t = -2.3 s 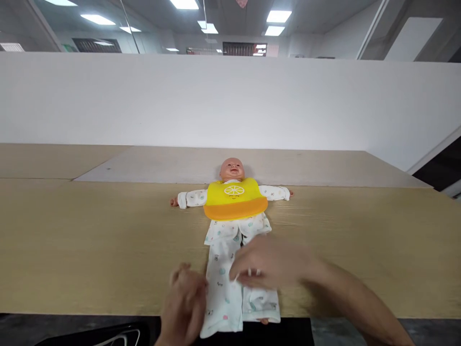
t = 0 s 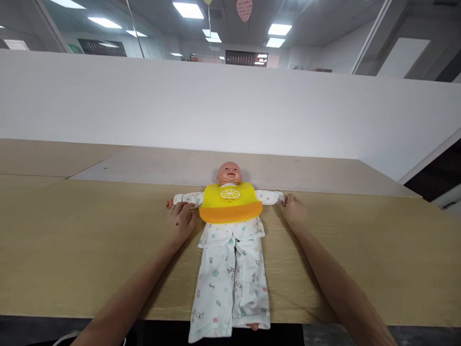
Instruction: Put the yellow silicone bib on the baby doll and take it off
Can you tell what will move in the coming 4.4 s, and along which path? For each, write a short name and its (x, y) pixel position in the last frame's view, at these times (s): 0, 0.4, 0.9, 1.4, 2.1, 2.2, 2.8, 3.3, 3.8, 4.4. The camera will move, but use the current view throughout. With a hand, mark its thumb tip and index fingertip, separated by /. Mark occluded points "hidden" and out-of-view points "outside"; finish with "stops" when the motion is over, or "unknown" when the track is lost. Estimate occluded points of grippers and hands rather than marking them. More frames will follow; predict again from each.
left hand: (192, 211)/(194, 206) (189, 212)/(192, 206) (186, 211)/(189, 207) stops

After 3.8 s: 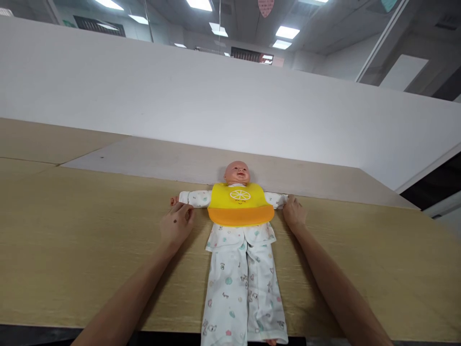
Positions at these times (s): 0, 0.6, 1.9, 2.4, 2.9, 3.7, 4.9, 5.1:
left hand: (191, 209)/(192, 210) (193, 210)/(196, 209) (195, 215)/(197, 215) (196, 216)/(198, 216) (196, 215)/(198, 216) (196, 217)/(197, 218) stops

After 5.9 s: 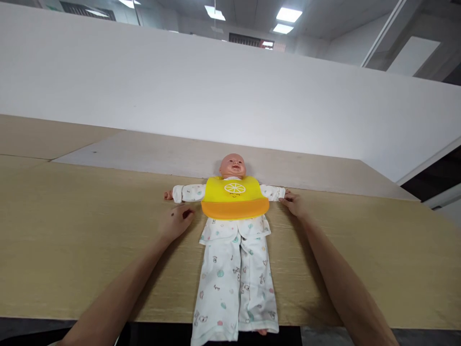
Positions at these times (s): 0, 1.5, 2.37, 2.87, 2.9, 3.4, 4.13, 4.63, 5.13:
left hand: (192, 213)/(195, 215) (190, 213)/(193, 215) (190, 213)/(193, 215) (191, 212)/(193, 214) (191, 212)/(193, 214) (191, 213)/(193, 215) (191, 213)/(193, 215) (187, 210)/(188, 210) (179, 202)/(177, 206)
right hand: (278, 198)/(280, 201) (282, 202)/(290, 204) (284, 202)/(292, 202) (279, 200)/(292, 203) (279, 200)/(292, 204) (284, 197)/(290, 204) (283, 203)/(288, 205) (280, 203)/(291, 207) (285, 197)/(291, 209)

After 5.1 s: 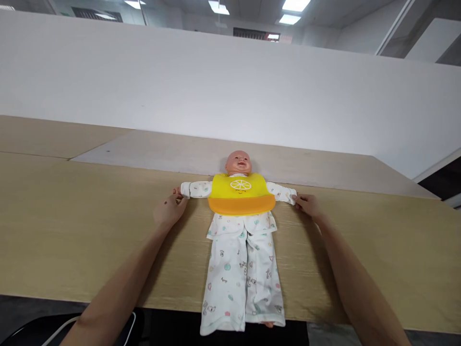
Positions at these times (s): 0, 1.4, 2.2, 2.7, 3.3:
baby doll in white pajamas: (242, 225) (241, 224) (242, 232) (242, 234) (243, 248)
yellow silicone bib: (241, 194) (241, 194) (240, 199) (241, 201) (241, 210)
left hand: (186, 198)/(184, 203) (196, 180)/(193, 189) (220, 154)/(225, 163) (221, 157)/(227, 165) (219, 155)/(228, 165)
right hand: (291, 195)/(298, 206) (279, 183)/(283, 195) (254, 157)/(244, 169) (253, 160)/(244, 170) (257, 158)/(248, 168)

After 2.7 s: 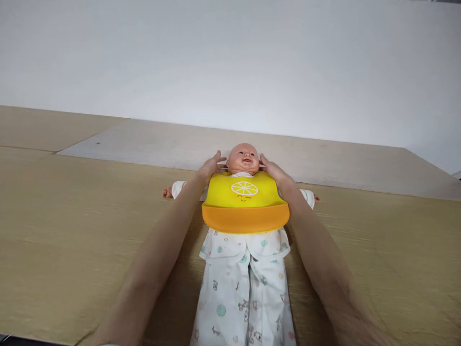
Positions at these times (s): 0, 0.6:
baby doll in white pajamas: (246, 243) (246, 264)
yellow silicone bib: (245, 202) (245, 214)

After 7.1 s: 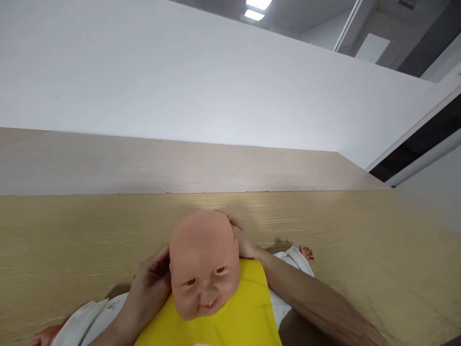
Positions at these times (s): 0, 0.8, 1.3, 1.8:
baby doll in white pajamas: (206, 298) (211, 279) (211, 276) (211, 274)
yellow silicone bib: (220, 329) (209, 338) (209, 343) (207, 343)
left hand: (182, 264)/(190, 249) (180, 262)/(191, 240) (180, 264)/(191, 240) (173, 259)/(183, 235)
right hand: (217, 219)/(221, 227) (236, 231)/(234, 220) (235, 231)/(234, 220) (240, 227)/(237, 217)

